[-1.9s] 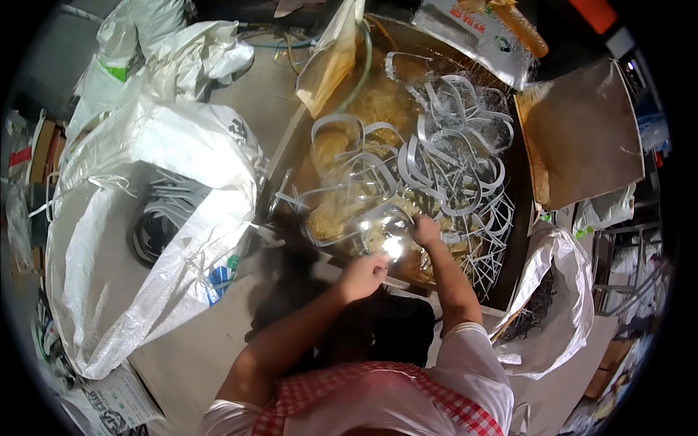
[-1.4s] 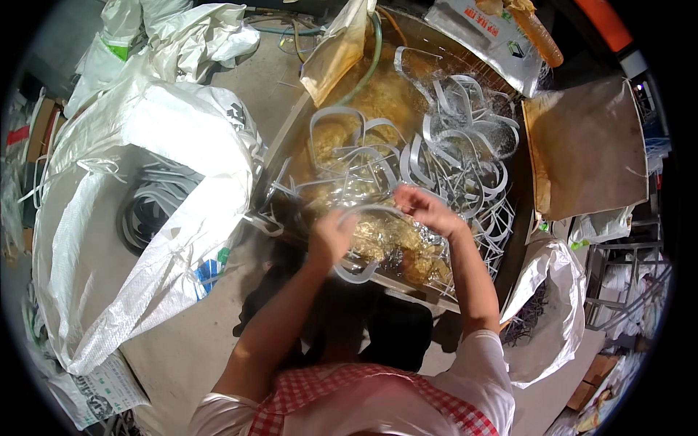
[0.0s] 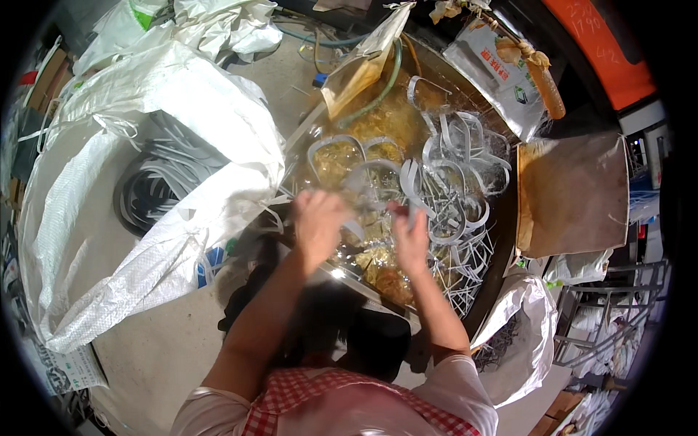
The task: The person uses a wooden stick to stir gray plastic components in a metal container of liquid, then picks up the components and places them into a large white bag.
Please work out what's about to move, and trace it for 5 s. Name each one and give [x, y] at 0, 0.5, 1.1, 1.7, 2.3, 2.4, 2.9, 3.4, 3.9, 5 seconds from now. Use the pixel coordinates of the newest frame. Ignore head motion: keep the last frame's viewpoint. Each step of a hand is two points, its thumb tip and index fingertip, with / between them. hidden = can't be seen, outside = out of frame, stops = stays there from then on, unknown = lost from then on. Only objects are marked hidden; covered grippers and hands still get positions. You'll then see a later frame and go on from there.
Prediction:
bunch of gray curved plastic handles: [354, 196] [325, 222] [298, 222] [332, 209] [372, 211] [371, 212] [375, 210] [342, 200] [363, 209] [392, 225]
left hand: [334, 211]/[346, 210] [329, 202]/[328, 197] [339, 231]/[337, 227] [333, 191]/[341, 193] [383, 245]/[392, 228] [382, 248]/[389, 232] [381, 251]/[381, 232] [373, 211]/[373, 202] [377, 222]/[388, 212] [371, 220]/[380, 201]
right hand: [399, 219]/[399, 211] [343, 245]/[345, 231] [347, 162]/[365, 171] [369, 205]/[374, 186] [433, 197]/[432, 196] [464, 176]/[463, 177] [503, 145]/[495, 147] [446, 220]/[443, 218] [391, 243]/[399, 215] [408, 204]/[408, 190]

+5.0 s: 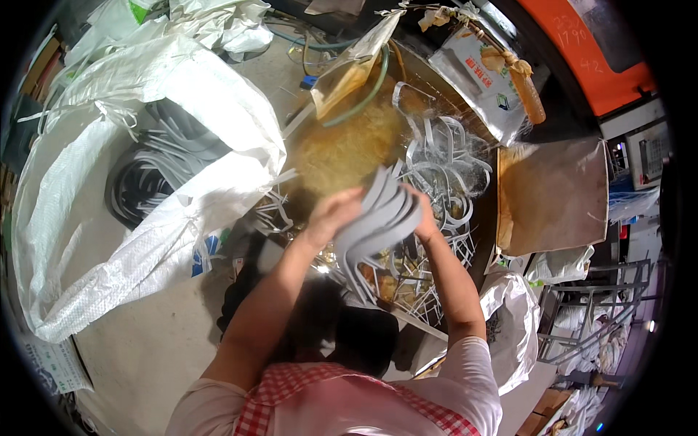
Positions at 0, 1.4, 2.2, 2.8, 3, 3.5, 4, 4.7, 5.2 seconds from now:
bunch of gray curved plastic handles: [377, 220] [358, 145] [425, 215] [346, 24] outside [176, 165] hidden hidden hidden
bunch of gray curved plastic handles: hidden hidden hidden hidden hidden hidden [408, 214] [351, 194] [375, 198]
large white woven bag: [144, 181] [144, 181] [144, 181] [144, 181] [144, 181] [163, 187] stops
left hand: [359, 213]/[367, 197] [354, 208]/[339, 180] [373, 261]/[405, 224] [186, 115]/[194, 53] [72, 58]/[92, 29] [128, 126]/[142, 117] [177, 146]/[190, 120] [352, 325]/[364, 310] [339, 261]/[344, 234]
right hand: [392, 201]/[391, 188] [385, 218]/[386, 212] [396, 236]/[407, 212] [363, 160]/[379, 109] [236, 248]/[254, 128] [256, 256]/[254, 255] [227, 298]/[212, 290] [354, 222]/[363, 206] [365, 232]/[362, 224]

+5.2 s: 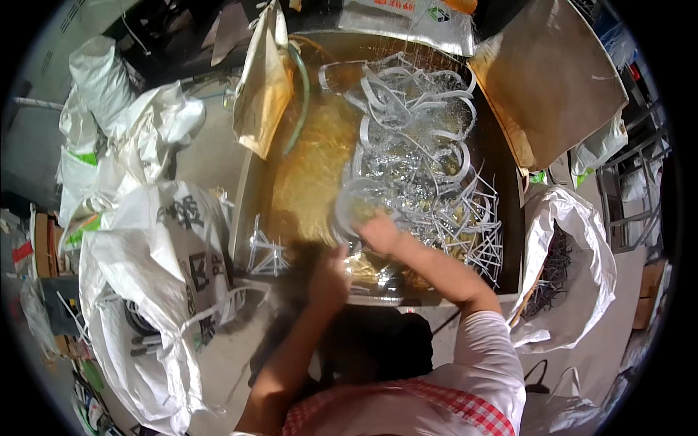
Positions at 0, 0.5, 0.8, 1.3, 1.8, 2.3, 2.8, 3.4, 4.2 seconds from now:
bunch of gray curved plastic handles: [356, 201] [329, 235] [298, 224] [330, 233] [313, 251] [296, 241] [322, 232] [349, 233] [307, 185]
left hand: [349, 281]/[340, 253] [335, 251]/[328, 240] [316, 235]/[316, 234] [344, 240]/[342, 239] [325, 248]/[326, 244] [314, 233]/[318, 229] [335, 258]/[347, 237] [330, 271]/[347, 237] [305, 219]/[293, 214]
right hand: [367, 237]/[361, 230] [359, 222]/[352, 210] [436, 272]/[433, 263] [367, 239]/[371, 229] [338, 193]/[361, 163] [349, 226]/[360, 199] [375, 275]/[364, 250] [341, 190]/[335, 183] [349, 197]/[349, 152]

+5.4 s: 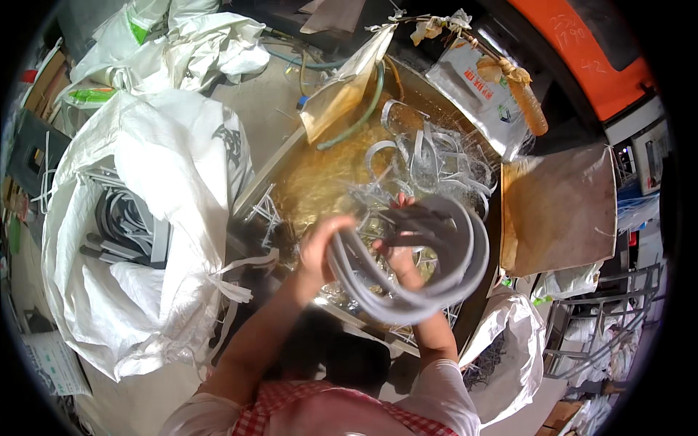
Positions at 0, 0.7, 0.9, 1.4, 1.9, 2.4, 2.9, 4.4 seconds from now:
bunch of gray curved plastic handles: [412, 262] [331, 165] [328, 167] [389, 244] [308, 175] [443, 250] hidden [169, 163]
left hand: [350, 234]/[344, 221] [322, 215]/[320, 205] [314, 211]/[307, 196] [334, 229]/[335, 213] [306, 229]/[299, 214] [387, 283]/[379, 231] unknown
right hand: [371, 243]/[395, 207] [384, 250]/[388, 191] [380, 251]/[374, 207] [376, 238]/[377, 225] [404, 244]/[411, 233] [425, 253]/[430, 225] [100, 296]/[143, 95] [381, 226]/[387, 214]

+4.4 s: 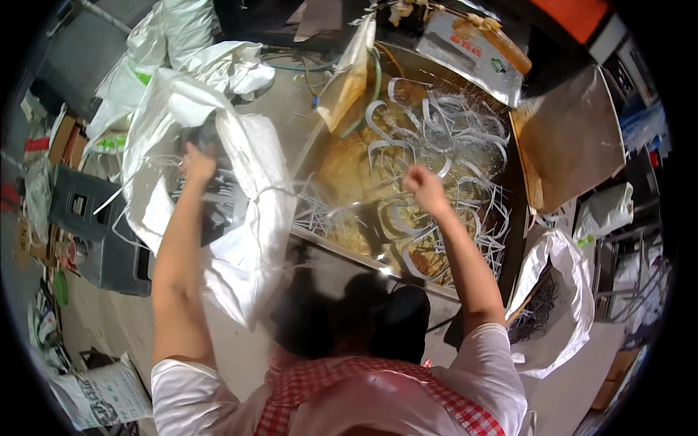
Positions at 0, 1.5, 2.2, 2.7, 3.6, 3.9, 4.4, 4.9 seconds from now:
bunch of gray curved plastic handles: hidden [348, 196] [373, 198] [365, 198] [371, 180] [366, 175] [373, 198] [395, 213]
left hand: [206, 150]/[182, 146] [360, 207]/[359, 203] [373, 224]/[372, 215] [363, 217]/[364, 211] [394, 215]/[387, 192] [382, 202]/[376, 191] [366, 187]/[387, 189] [403, 238]/[418, 205]
right hand: [401, 183]/[404, 172] [416, 279]/[416, 274] [431, 213]/[451, 209] [414, 229]/[408, 232] [437, 197]/[441, 170] [482, 170]/[482, 169] [394, 228]/[389, 208] [396, 177]/[390, 150]

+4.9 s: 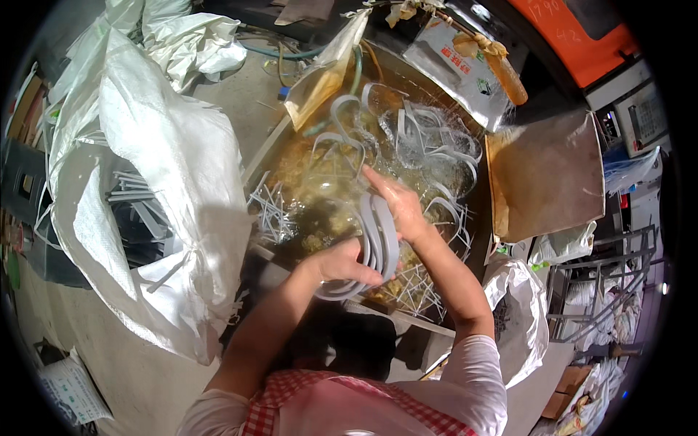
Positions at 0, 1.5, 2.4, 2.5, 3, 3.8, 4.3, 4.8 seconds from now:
bunch of gray curved plastic handles: [371, 244] [368, 168] [343, 171] [346, 172] [339, 167] [305, 157] [473, 280] [99, 249]
left hand: [378, 276]/[397, 237] [359, 213]/[331, 189] [346, 220]/[346, 218] [347, 221]/[351, 219] [328, 216]/[334, 214] [299, 205]/[293, 195] [388, 296]/[384, 256] [67, 300]/[62, 249]
right hand: [376, 202]/[375, 170] [392, 188]/[398, 171] [391, 247]/[374, 206] [381, 252]/[366, 214] [388, 266]/[369, 241] [491, 320]/[508, 312] [457, 277]/[461, 219] [166, 249]/[195, 97]

